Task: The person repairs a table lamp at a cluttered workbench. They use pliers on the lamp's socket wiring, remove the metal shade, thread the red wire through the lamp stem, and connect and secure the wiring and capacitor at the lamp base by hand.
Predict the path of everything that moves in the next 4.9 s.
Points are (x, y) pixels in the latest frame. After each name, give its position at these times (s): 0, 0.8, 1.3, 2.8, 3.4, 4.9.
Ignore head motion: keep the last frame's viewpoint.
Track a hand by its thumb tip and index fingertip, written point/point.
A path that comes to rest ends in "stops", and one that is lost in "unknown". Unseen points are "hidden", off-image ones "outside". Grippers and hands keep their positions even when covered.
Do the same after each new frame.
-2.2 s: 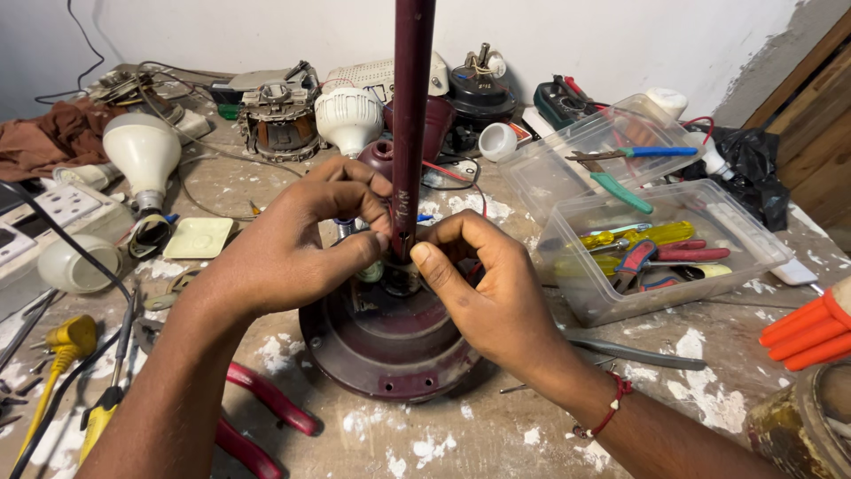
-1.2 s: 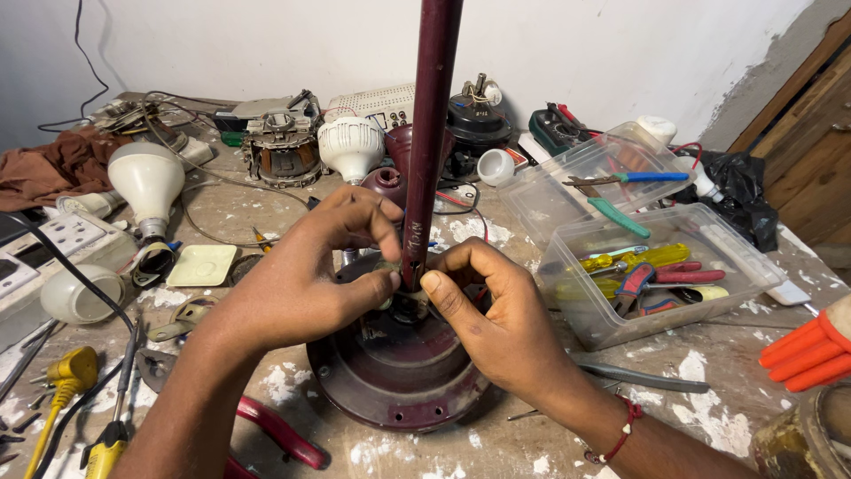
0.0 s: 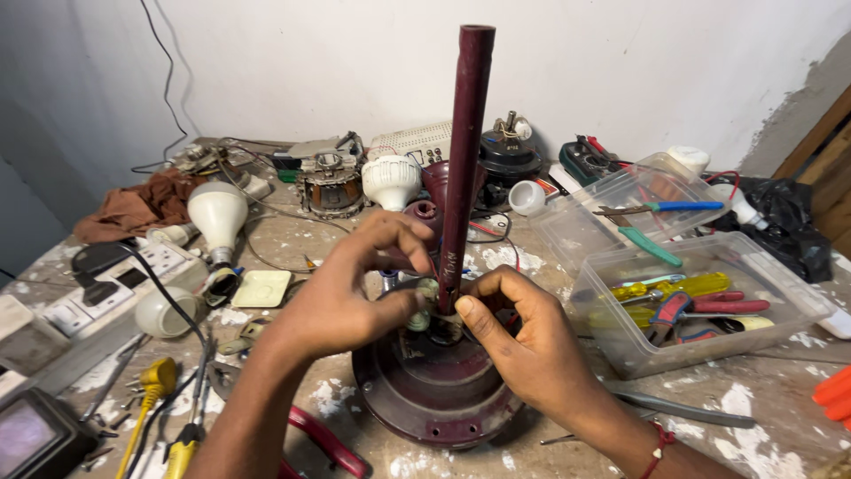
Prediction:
left hand: (412, 299)/(418, 270) (420, 308)/(416, 291) stops

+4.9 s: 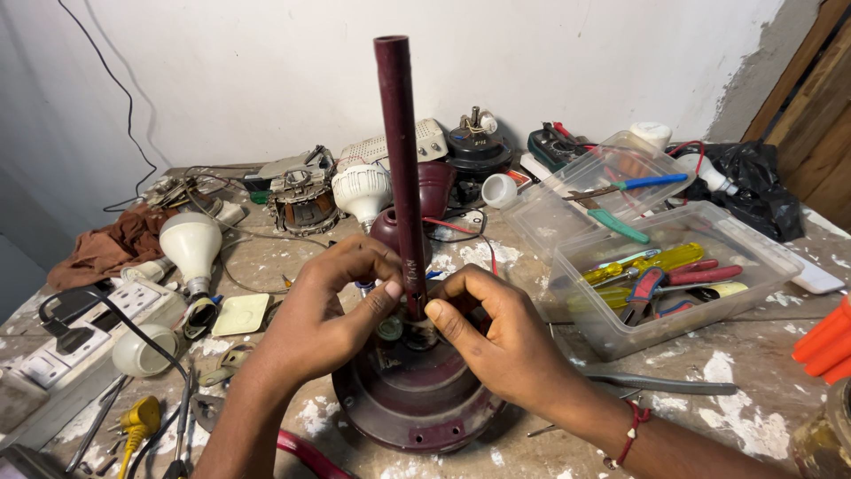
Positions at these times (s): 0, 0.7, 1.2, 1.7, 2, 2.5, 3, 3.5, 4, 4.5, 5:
left hand: (393, 291)/(388, 291) (388, 296)/(387, 286) (387, 299)/(389, 288) (387, 319)/(390, 307) (386, 321)/(379, 316) (397, 325)/(380, 324) (388, 325)/(402, 248) (425, 321)/(418, 288) (406, 319)/(406, 296) (405, 303)/(407, 289) (412, 305)/(413, 290)
right hand: (431, 310)/(434, 312) (443, 306)/(445, 304) (438, 309)/(443, 307) (414, 343)/(416, 306) (431, 336)/(402, 299) (449, 327)/(408, 300) (459, 333)/(423, 306) (460, 327)/(426, 295) (442, 322)/(440, 304) (435, 303)/(437, 291) (439, 304)/(446, 287)

